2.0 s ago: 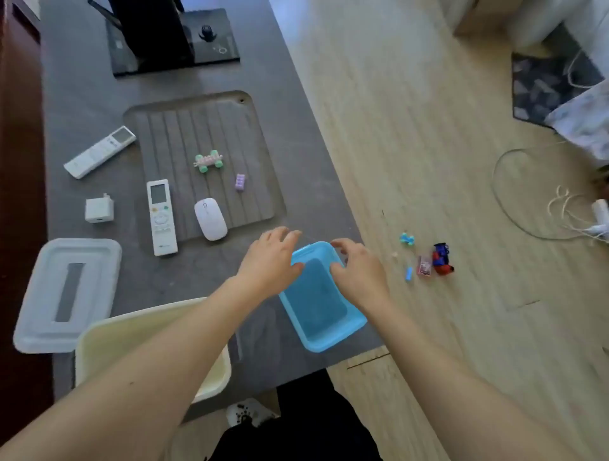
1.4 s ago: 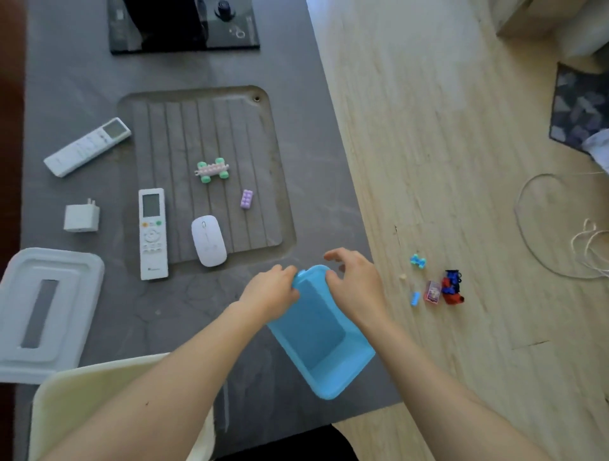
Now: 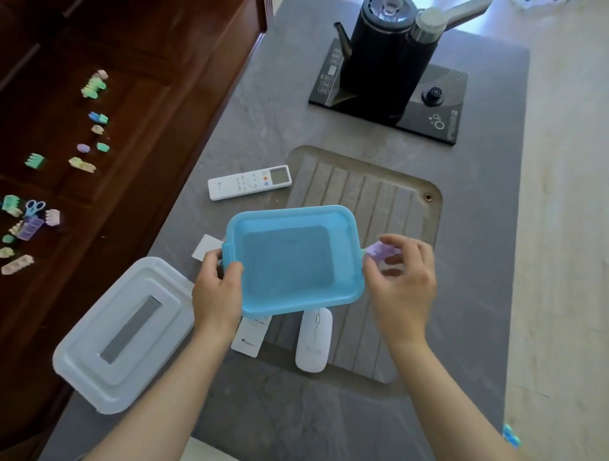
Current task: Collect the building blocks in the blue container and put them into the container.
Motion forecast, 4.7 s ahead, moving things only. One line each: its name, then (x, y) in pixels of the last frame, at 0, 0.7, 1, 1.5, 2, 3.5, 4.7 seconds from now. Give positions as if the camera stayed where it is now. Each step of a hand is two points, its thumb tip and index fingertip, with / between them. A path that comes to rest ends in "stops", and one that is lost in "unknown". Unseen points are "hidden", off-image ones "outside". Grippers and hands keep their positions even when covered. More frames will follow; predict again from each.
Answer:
blue plastic container: (293, 259) (296, 268) (294, 277) (250, 308) outside outside outside
short purple block: (381, 251) (296, 290) (293, 302) (249, 348) outside outside outside
pink block car with green wheels: (362, 270) (368, 286) (370, 292) (250, 311) outside outside outside
left hand: (237, 262)/(243, 254) (239, 272)/(245, 265) (234, 282)/(240, 278) (170, 327)/(177, 321) outside outside outside
right hand: (368, 252)/(377, 239) (349, 281)/(349, 252) (374, 295)/(374, 290) (261, 312)/(265, 287) outside outside outside

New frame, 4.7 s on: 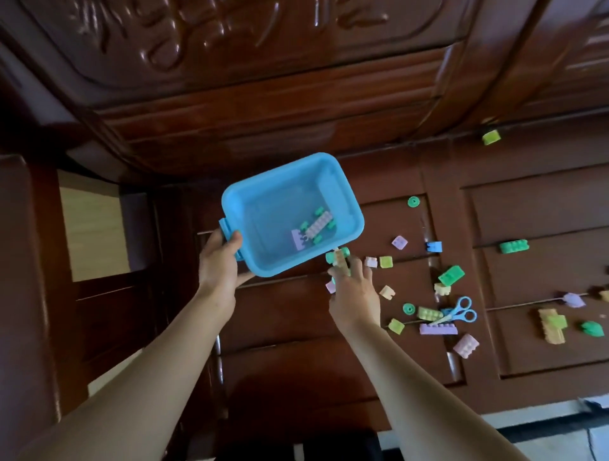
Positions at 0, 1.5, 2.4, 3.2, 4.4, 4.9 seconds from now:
blue plastic container: (292, 214) (286, 218) (288, 216) (305, 230) (341, 223) (345, 225)
short purple block: (298, 239) (298, 241) (298, 240) (303, 252) (338, 241) (341, 240)
pink block car with green wheels: (319, 224) (320, 228) (320, 224) (331, 242) (368, 233) (371, 233)
tan block car with green wheels: (339, 257) (281, 217) (280, 216) (291, 224) (328, 213) (332, 212)
small pink block: (331, 286) hidden (309, 191) (329, 208) (376, 197) (379, 196)
small pale pink and lime blocks: (379, 261) (368, 270) (299, 222) (318, 219) (365, 208) (369, 207)
small cream block: (387, 293) hidden hidden (399, 276) (350, 195) (355, 194)
bunch of lilac block, blue block and green wheel: (416, 233) (416, 233) (416, 233) (416, 233) (434, 239) (420, 201)
left hand: (238, 231)/(242, 220) (326, 288)/(341, 280) (265, 240)/(214, 226) (259, 252)/(252, 242) (297, 233)/(293, 225) (301, 217)/(296, 224)
right hand: (340, 290)/(331, 264) (372, 276)/(364, 265) (315, 231)/(324, 214) (393, 275)/(390, 270) (432, 243)/(431, 231) (419, 209)/(411, 203)

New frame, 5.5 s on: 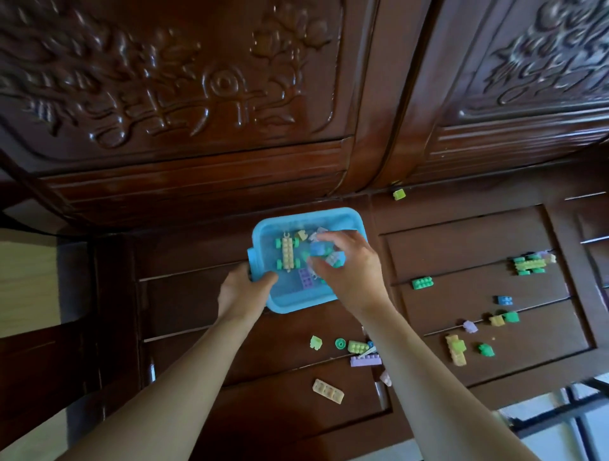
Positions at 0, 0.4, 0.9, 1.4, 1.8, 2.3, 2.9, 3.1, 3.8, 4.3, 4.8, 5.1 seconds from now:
blue plastic container: (308, 259) (337, 247) (345, 237) (362, 232) (433, 229) (461, 243) (444, 242) (449, 245) (434, 241) (435, 229) (418, 226) (408, 228)
short purple block: (305, 277) (336, 263) (353, 250) (371, 245) (444, 241) (470, 253) (453, 253) (458, 256) (440, 256) (442, 247) (421, 248) (410, 249)
pink block car with green wheels: (334, 263) (356, 254) (373, 238) (391, 234) (465, 235) (490, 250) (473, 248) (478, 251) (459, 250) (451, 243) (443, 236) (431, 238)
tan block car with green wheels: (287, 252) (316, 238) (332, 229) (350, 225) (420, 219) (448, 230) (432, 229) (436, 232) (420, 232) (421, 222) (400, 221) (389, 223)
small pink block: (338, 230) (359, 219) (374, 208) (394, 205) (478, 205) (507, 222) (489, 221) (495, 223) (477, 222) hidden hidden hidden
small pale pink and lime blocks: (332, 241) (355, 232) (370, 219) (391, 216) (472, 215) (501, 231) (483, 230) (488, 232) (470, 230) hidden hidden hidden
small cream block: (303, 235) (337, 220) (355, 210) (376, 206) (458, 203) (489, 219) (472, 217) (478, 221) (460, 219) (462, 209) (440, 209) (428, 211)
bunch of lilac block, blue block and green wheel: (317, 248) (347, 227) (365, 216) (386, 212) (468, 211) (497, 227) (480, 225) (485, 228) (466, 227) hidden hidden hidden
small lime block: (399, 194) (399, 194) (398, 194) (429, 208) (460, 222) (487, 235) (471, 234) (476, 237) (457, 235) hidden hidden hidden
lilac and cream block piece: (547, 257) (547, 257) (547, 257) (547, 257) (547, 257) (541, 259) (532, 262) (536, 240) (452, 246) hidden hidden hidden
lime block car with green wheels: (529, 264) (529, 264) (529, 264) (529, 264) (529, 264) (526, 264) (508, 267) (503, 269) (487, 276) (485, 232) (440, 228) (427, 229)
green eight-stud block: (422, 282) (422, 282) (422, 282) (422, 282) (422, 282) (422, 282) (422, 282) (422, 282) (422, 282) (422, 282) (422, 282) (422, 295)
left hand: (275, 272)/(271, 272) (300, 254)/(299, 256) (322, 241)/(315, 247) (346, 237)/(341, 242) (424, 227)/(417, 228) (453, 237)/(445, 240) (440, 241)/(434, 242) (449, 243)/(439, 244) (425, 244)/(425, 242) (430, 234)/(427, 230) (408, 230)/(398, 225) (395, 232)/(389, 230)
right hand: (315, 256)/(316, 237) (417, 230)/(411, 210) (404, 204)/(394, 188) (439, 201)/(429, 194) (522, 229)/(523, 212) (528, 252)/(545, 245) (530, 250)/(529, 257) (529, 230)/(537, 242) (487, 287)/(490, 269) (499, 239)/(507, 227) (443, 289)/(435, 268) (431, 298)/(425, 285)

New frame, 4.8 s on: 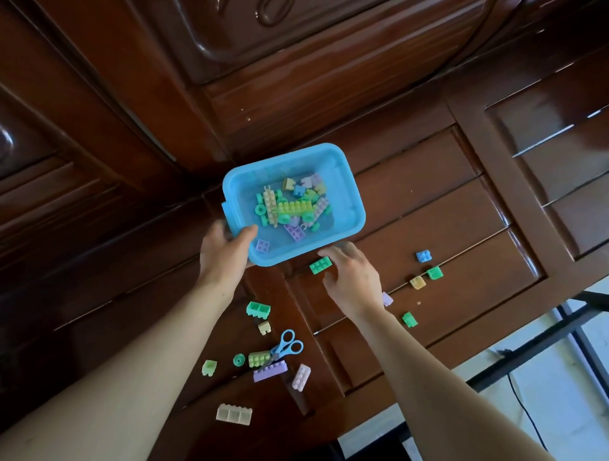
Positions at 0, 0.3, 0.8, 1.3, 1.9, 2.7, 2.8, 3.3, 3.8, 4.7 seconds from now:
blue plastic container: (294, 203) (279, 212) (282, 242) (349, 230) (347, 228) (332, 249) (330, 249) (325, 245) (338, 253) (327, 258)
short purple block: (296, 231) (279, 238) (279, 264) (342, 254) (343, 253) (326, 272) (325, 271) (321, 269) (332, 276) (318, 281)
pink block car with green wheels: (318, 210) (301, 218) (336, 230) (369, 243) (368, 243) (357, 259) (355, 259) (349, 256) (349, 261) (349, 271)
tan block car with green wheels: (270, 205) (254, 213) (261, 234) (329, 221) (329, 221) (313, 238) (312, 238) (306, 237) (320, 244) (306, 249)
small cream block: (289, 183) (273, 191) (284, 217) (355, 209) (354, 209) (340, 226) (338, 226) (333, 224) (347, 233) (333, 237)
lime block car with green wheels: (295, 207) (279, 214) (283, 241) (351, 231) (350, 230) (334, 249) (333, 248) (328, 246) (341, 255) (328, 259)
green eight-stud block: (321, 265) (320, 280) (311, 263) (367, 212) (367, 211) (356, 232) (354, 232) (348, 229) (362, 238) (349, 244)
bunch of small blue, tan and green blocks: (425, 271) (425, 271) (425, 271) (425, 271) (426, 269) (295, 254) (292, 256) (288, 254) (300, 261) (285, 268)
small green and lilac blocks: (399, 310) (399, 310) (399, 310) (399, 310) (399, 310) (399, 310) (407, 316) (391, 296) (371, 274) (319, 283)
left hand: (252, 224)/(245, 219) (238, 230)/(233, 229) (237, 243)/(227, 247) (301, 227)/(291, 228) (300, 225)/(290, 227) (284, 246)/(275, 248) (282, 246)/(273, 248) (276, 244)/(268, 245) (290, 249)/(281, 248) (276, 256)/(267, 256)
right hand: (331, 272)/(318, 249) (329, 281)/(321, 268) (316, 274)/(321, 255) (415, 281)/(426, 250) (418, 272)/(422, 253) (419, 307)/(428, 299) (401, 313)/(423, 307) (384, 297)/(387, 287) (364, 275)/(371, 257) (368, 326)/(372, 309)

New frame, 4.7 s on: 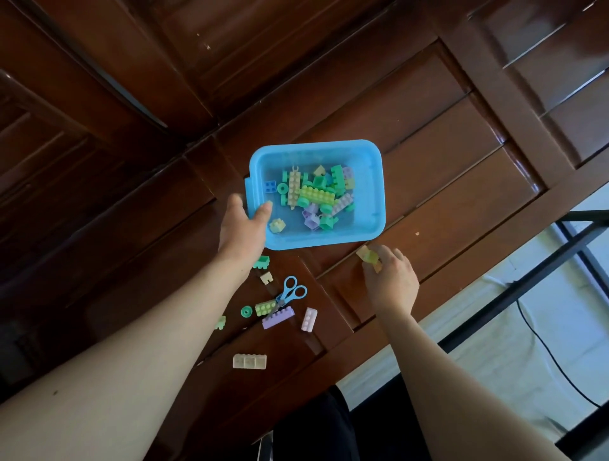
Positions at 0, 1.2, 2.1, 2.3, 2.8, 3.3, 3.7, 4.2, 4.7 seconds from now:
blue plastic container: (316, 194) (162, 238) (159, 262) (157, 268) (143, 287) (143, 287) (144, 287) (151, 290) (162, 292)
tan block car with green wheels: (294, 187) (138, 242) (134, 262) (131, 262) (120, 288) (122, 291) (123, 292) (128, 288) (141, 293)
small cream block: (320, 171) (155, 215) (153, 239) (151, 244) (137, 263) (137, 266) (137, 267) (145, 266) (157, 270)
lime block car with green wheels: (317, 195) (166, 239) (161, 262) (161, 267) (145, 285) (147, 286) (147, 287) (154, 287) (165, 291)
green eight-stud block: (337, 177) (180, 212) (177, 238) (175, 245) (160, 262) (160, 264) (160, 264) hidden hidden
small green and lilac blocks: (312, 221) (178, 267) (169, 290) hidden hidden hidden hidden hidden hidden
long tan block with lime block attached: (369, 258) (164, 261) (157, 282) (156, 290) (144, 306) (146, 307) (148, 307) (153, 309) (164, 311)
green block and small cream block: (263, 267) (263, 267) (173, 273) (135, 289) (112, 316) (116, 319) (118, 320) (120, 320) (131, 321)
small lime block and green wheel: (234, 317) (234, 317) (234, 317) (234, 317) (234, 317) (232, 316) (233, 314) (169, 309) (163, 322)
left hand: (264, 198)/(255, 200) (110, 265)/(105, 271) (111, 280)/(103, 289) (109, 286)/(100, 294) (94, 311)/(92, 316) (96, 315)/(94, 318) (98, 316)/(97, 321) (105, 312)/(100, 318) (114, 315)/(112, 320)
right hand: (369, 261)/(371, 245) (259, 275)/(258, 253) (181, 280)/(176, 264) (162, 286)/(161, 271) (212, 323)/(235, 305) (225, 325)/(225, 309) (227, 322)/(224, 309) (156, 302)/(161, 287) (289, 329)/(274, 296)

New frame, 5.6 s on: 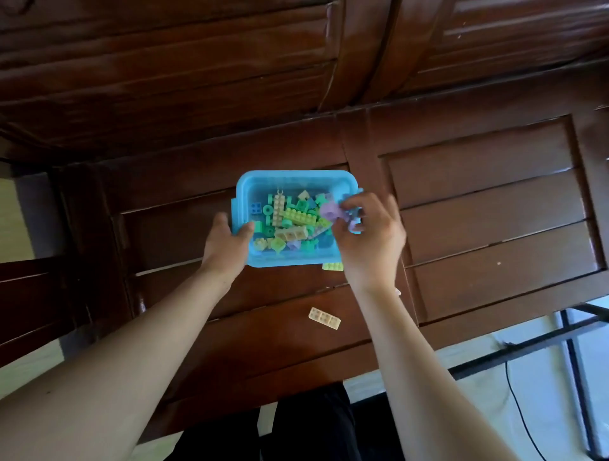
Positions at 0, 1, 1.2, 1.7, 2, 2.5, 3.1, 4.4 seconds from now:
blue plastic container: (297, 218) (319, 204) (317, 206) (307, 202) (299, 207) (306, 227) (292, 234) (355, 383)
tan block car with green wheels: (278, 209) (300, 195) (299, 197) (287, 195) (279, 200) hidden hidden hidden
lime block car with green wheels: (300, 217) (320, 204) (318, 207) (309, 203) (301, 207) (307, 226) (292, 233) (368, 371)
long tan block with lime block attached: (291, 233) (316, 223) (314, 225) (306, 221) (299, 225) (304, 245) (289, 252) (334, 412)
blue toy scissors with long purple block: (339, 213) (315, 204) (313, 206) (302, 202) (296, 206) (302, 224) (288, 230) (360, 356)
pink rectangular block: hidden (392, 292) (380, 291) (380, 274) (380, 260) (338, 247) (321, 260) (410, 424)
lime eight-stud block: (333, 266) (333, 266) (333, 266) (331, 269) (374, 246) (286, 205) (273, 210) (308, 256)
long tan block: (324, 318) (324, 318) (324, 318) (324, 318) (324, 318) (324, 318) (343, 295) (342, 291)
left hand: (248, 217)/(243, 221) (270, 206)/(262, 209) (269, 206)/(261, 208) (259, 207)/(252, 210) (252, 212)/(244, 216) (257, 229)/(250, 232) (242, 234)/(234, 235) (189, 344)/(175, 346)
right hand: (345, 219)/(343, 207) (382, 297)/(401, 289) (379, 295)/(379, 286) (337, 276)/(331, 261) (366, 254)/(372, 237) (356, 255)/(360, 248) (346, 308)/(350, 296) (470, 409)/(490, 390)

